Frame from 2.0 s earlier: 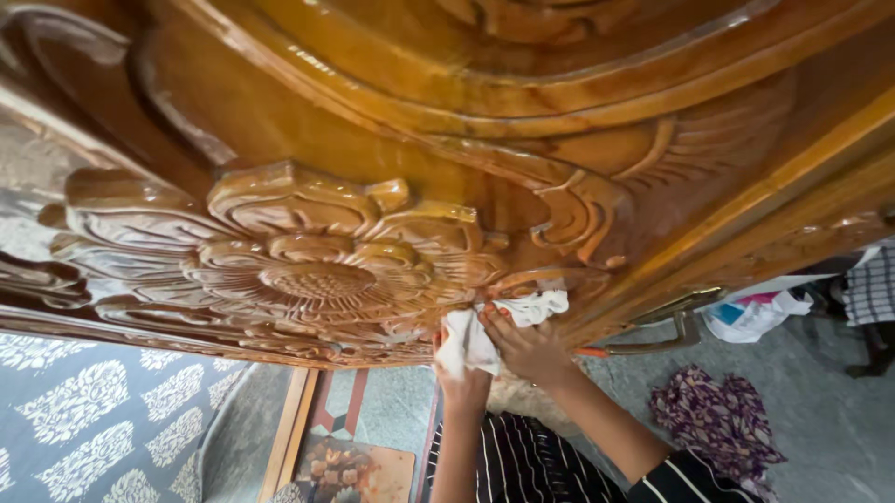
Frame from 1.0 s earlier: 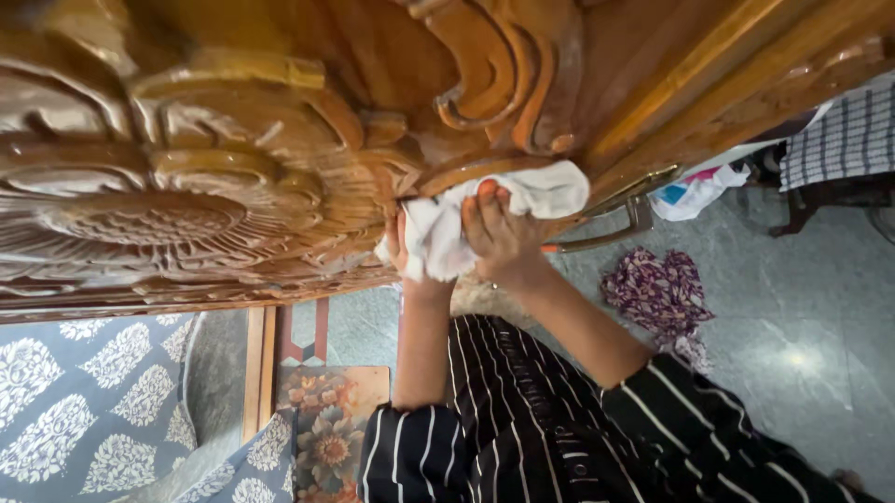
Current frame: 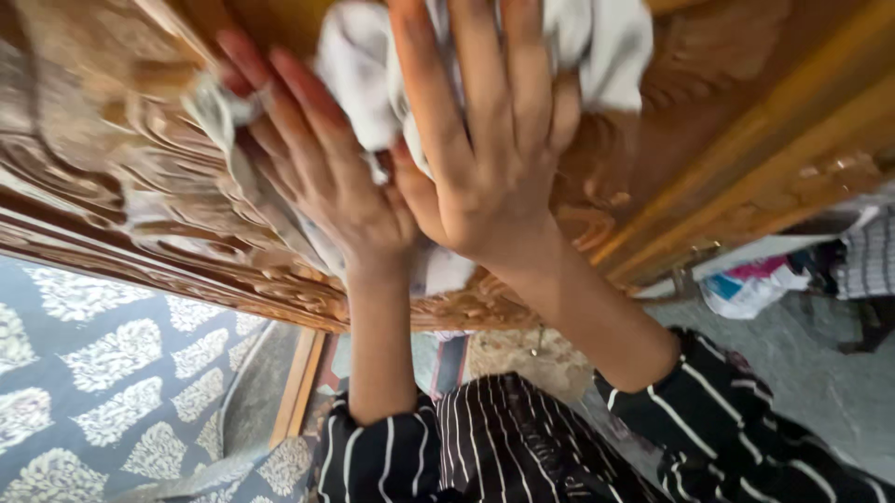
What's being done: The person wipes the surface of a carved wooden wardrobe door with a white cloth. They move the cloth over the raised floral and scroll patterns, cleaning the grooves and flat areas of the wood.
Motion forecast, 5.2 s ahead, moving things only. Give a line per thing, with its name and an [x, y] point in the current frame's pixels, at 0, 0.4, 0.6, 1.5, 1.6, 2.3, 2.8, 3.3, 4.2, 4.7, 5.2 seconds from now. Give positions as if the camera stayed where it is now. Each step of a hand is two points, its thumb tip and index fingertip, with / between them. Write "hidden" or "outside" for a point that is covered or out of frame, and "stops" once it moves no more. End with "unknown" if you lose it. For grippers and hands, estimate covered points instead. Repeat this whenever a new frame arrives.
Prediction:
white floral cloth: [406, 98] [460, 183] [420, 241] [379, 243] [411, 249] [336, 228] [214, 106] outside [95, 9] outside outside
left hand: [383, 158]/[297, 96] [411, 226]/[354, 193] [365, 241]/[285, 232] [386, 259]/[345, 232] [421, 263]/[396, 230] [322, 233]/[259, 206] [204, 95]/outside outside [121, 8]/outside unknown
right hand: [418, 137]/[426, 50] [450, 202]/[454, 164] [442, 250]/[465, 226] [366, 255]/[363, 232] [409, 252]/[428, 220] [331, 235]/[358, 199] [237, 116]/outside unknown

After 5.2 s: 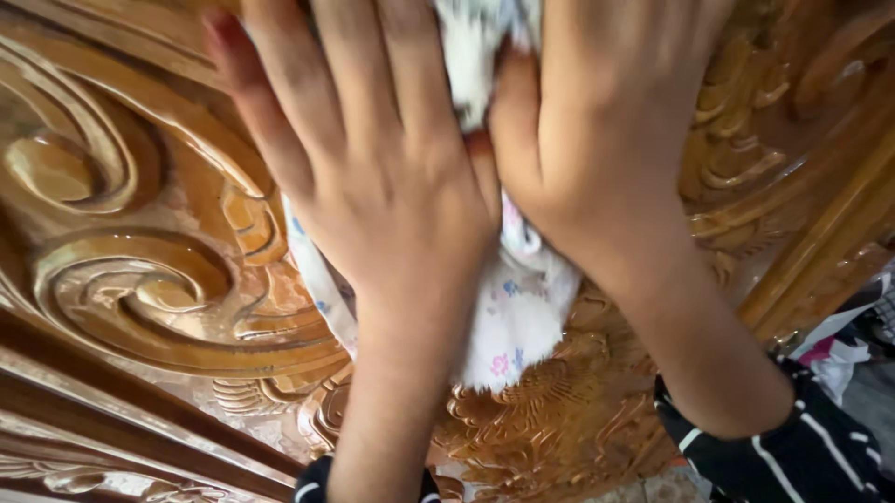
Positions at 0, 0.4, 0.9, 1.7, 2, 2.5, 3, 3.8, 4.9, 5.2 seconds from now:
white floral cloth: [496, 245] [505, 235] outside hidden hidden hidden outside outside hidden outside
left hand: [472, 47]/outside [488, 226]/[422, 141] unknown
right hand: [530, 55]/outside [542, 202]/[517, 94] unknown

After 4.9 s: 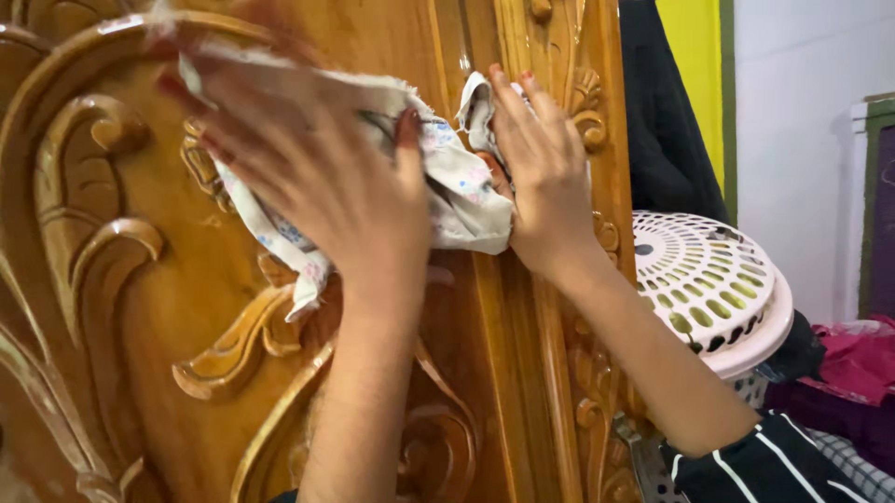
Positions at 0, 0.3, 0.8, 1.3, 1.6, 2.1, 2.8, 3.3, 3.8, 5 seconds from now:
white floral cloth: [413, 175] [445, 196] [432, 41] [460, 134] [511, 232] [564, 193] [591, 334] [591, 323] [641, 465] [663, 496]
left hand: [399, 109]/[253, 53] [439, 148]/[408, 98] unknown
right hand: [493, 160]/[494, 93] [487, 227]/[502, 151] [502, 70]/[504, 31] [518, 116]/[528, 73] [550, 198]/[592, 166] [612, 173]/[612, 131] [614, 297]/[625, 259] [612, 280]/[619, 241] [648, 443]/[642, 395] [639, 436]/[645, 441]

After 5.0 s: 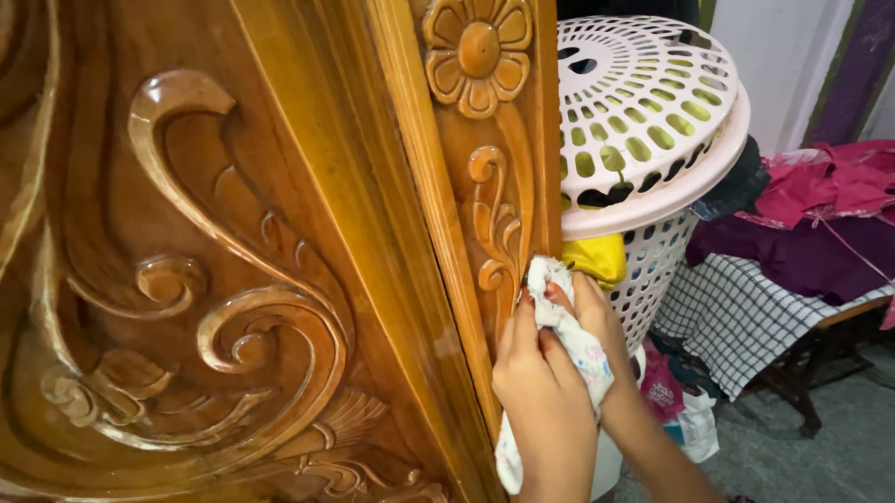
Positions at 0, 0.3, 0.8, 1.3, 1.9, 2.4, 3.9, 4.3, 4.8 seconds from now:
white floral cloth: [562, 349] [560, 347] [575, 384] [535, 308] [535, 281] [512, 282] [568, 389] [525, 340] [463, 308]
left hand: [543, 338]/[529, 300] [545, 371]/[536, 331] [544, 400]/[546, 375] [515, 402]/[507, 356] [504, 277]/[502, 229] [509, 277]/[510, 226] [527, 375]/[525, 340] [454, 321]/[435, 286] [437, 341]/[420, 301]
right hand: [546, 291]/[555, 294] [548, 323]/[556, 313] [582, 360]/[600, 347] [537, 258]/[539, 225] [569, 268]/[596, 250] [542, 257]/[547, 242] [585, 372]/[585, 358] [580, 312]/[595, 298] [453, 295]/[461, 253]

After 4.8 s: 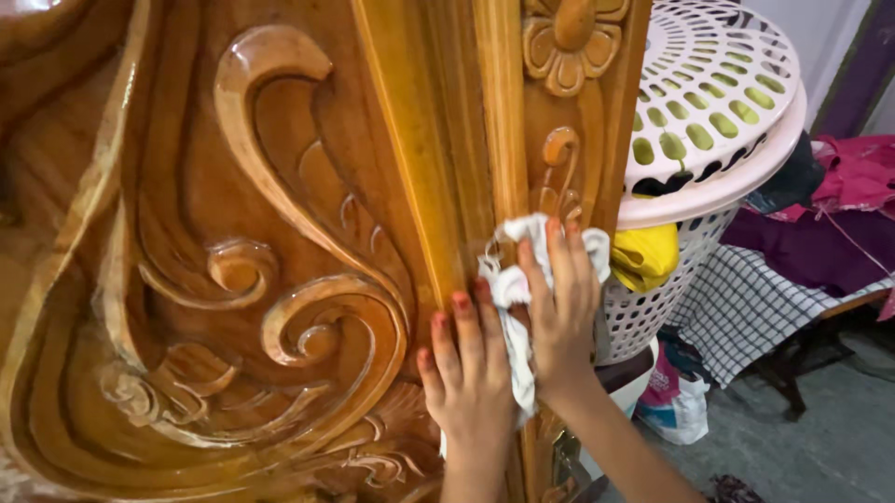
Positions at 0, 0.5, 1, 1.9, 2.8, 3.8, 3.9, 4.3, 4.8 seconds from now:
white floral cloth: [524, 293] [527, 377] [484, 264] [406, 259] [429, 401] [371, 449] [377, 459] [394, 498] outside
left hand: [493, 327]/[476, 285] [506, 399]/[495, 365] [459, 390]/[464, 379] [355, 244]/[292, 180] [415, 442]/[404, 398] [350, 496]/[340, 463] [368, 502]/[351, 462] outside/[397, 477] outside/[400, 472]
right hand: [513, 280]/[527, 236] [521, 379]/[527, 342] [467, 222]/[498, 149] [423, 301]/[482, 212] [433, 412]/[460, 366] [340, 461]/[359, 395] [362, 473]/[382, 410] [396, 484]/[411, 429] [344, 448]/[354, 390]

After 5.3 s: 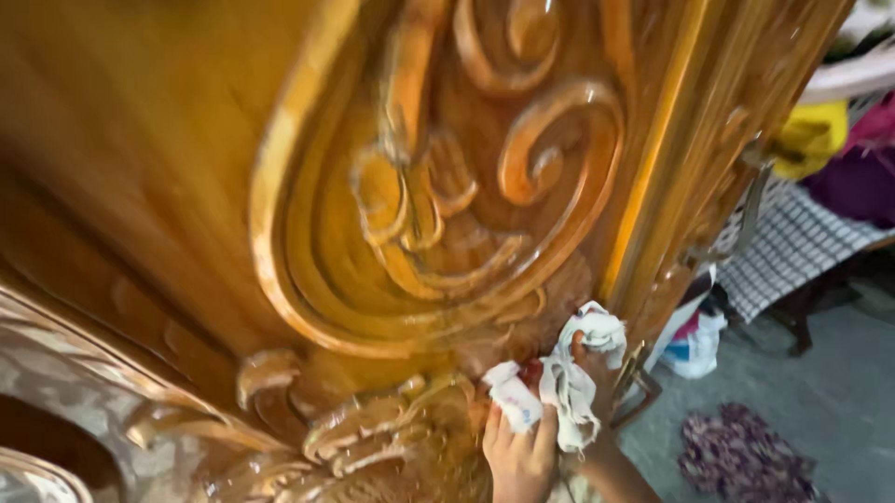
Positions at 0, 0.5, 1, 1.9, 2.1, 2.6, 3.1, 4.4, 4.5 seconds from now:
white floral cloth: [562, 377] [557, 416] [576, 301] [533, 301] [457, 249] [377, 300] [313, 214] outside outside
left hand: [550, 411]/[546, 393] [550, 446]/[549, 444] [551, 359]/[534, 346] [486, 409]/[443, 360] [384, 371]/[325, 335] [370, 420]/[303, 346] [256, 295]/[107, 236] [13, 377]/outside unknown
right hand: [549, 380]/[556, 344] [551, 451]/[545, 419] [535, 339]/[551, 276] [495, 363]/[516, 274] [391, 335]/[399, 199] [379, 393]/[414, 262] [381, 249]/[434, 134] outside unknown

